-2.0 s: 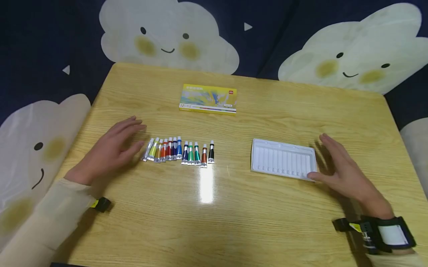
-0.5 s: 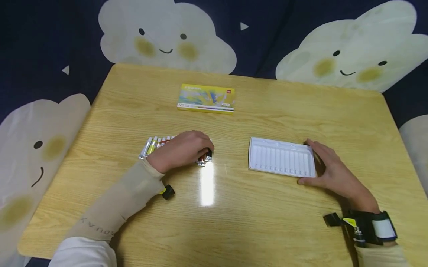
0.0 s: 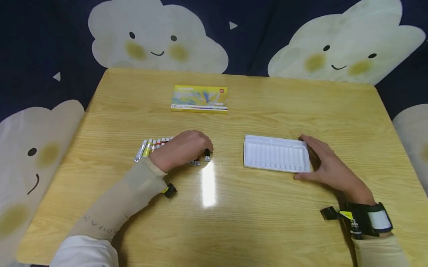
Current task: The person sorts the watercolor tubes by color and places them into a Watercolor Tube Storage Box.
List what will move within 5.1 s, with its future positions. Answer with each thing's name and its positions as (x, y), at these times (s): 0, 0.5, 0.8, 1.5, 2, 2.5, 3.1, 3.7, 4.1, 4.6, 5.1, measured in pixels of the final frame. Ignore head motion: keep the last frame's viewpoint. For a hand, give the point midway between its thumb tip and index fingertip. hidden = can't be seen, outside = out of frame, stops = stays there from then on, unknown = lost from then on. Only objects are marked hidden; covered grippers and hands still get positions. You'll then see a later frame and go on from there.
black paint tube: (207, 152) (215, 155) (219, 148) (237, 139) (262, 141) (283, 145) (298, 153) (303, 156) stops
left hand: (204, 153) (214, 156) (227, 149) (247, 140) (270, 137) (290, 139) (303, 146) (309, 150) (307, 152) (306, 158) (306, 156)

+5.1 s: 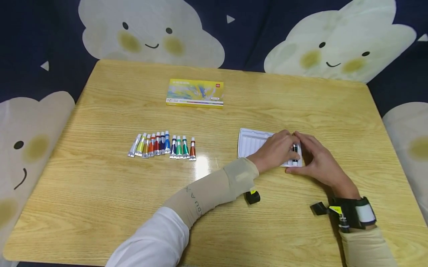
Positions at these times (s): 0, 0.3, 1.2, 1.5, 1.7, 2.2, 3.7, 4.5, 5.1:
left hand: (301, 151) (302, 151) (302, 153) (299, 146) (297, 142) (284, 133) (227, 133) (193, 142) (193, 143)

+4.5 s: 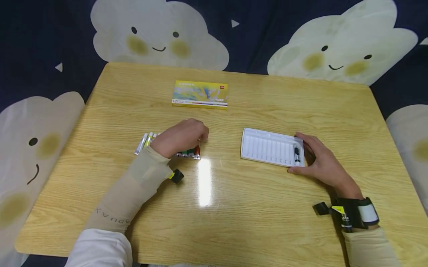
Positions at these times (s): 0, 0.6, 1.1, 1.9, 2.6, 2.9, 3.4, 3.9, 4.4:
reddish-brown paint tube: (197, 150) (199, 150) (209, 149) (211, 152) (222, 150) (229, 149) (245, 139) (262, 138) (278, 140)
left hand: (198, 141) (198, 143) (211, 147) (213, 153) (223, 152) (231, 150) (253, 143) (271, 137) (285, 134)

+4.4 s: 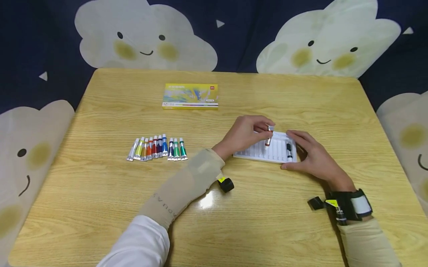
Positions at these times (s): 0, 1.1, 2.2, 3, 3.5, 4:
reddish-brown paint tube: (270, 136) (287, 146) (284, 148) stops
left hand: (275, 130) (293, 138) (287, 146) (286, 151) stops

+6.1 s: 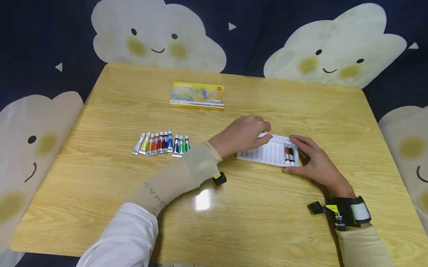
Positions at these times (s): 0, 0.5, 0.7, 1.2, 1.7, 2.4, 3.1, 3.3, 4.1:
dark green paint tube: (187, 145) (187, 145) (187, 145) (187, 145) (188, 150) (189, 150) (203, 153) (208, 153) hidden
left hand: (272, 135) (235, 134) (223, 134) (196, 144) (190, 148) (190, 150) (203, 154) (208, 155) (232, 162)

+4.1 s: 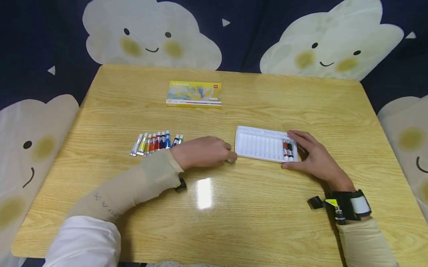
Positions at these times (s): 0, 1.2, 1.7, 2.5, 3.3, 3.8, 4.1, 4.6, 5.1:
dark green paint tube: hidden (259, 149) (264, 140) (274, 134) (283, 140) (283, 146) stops
left hand: (230, 160) (262, 150) (271, 136) (280, 129) (287, 134) (287, 139) stops

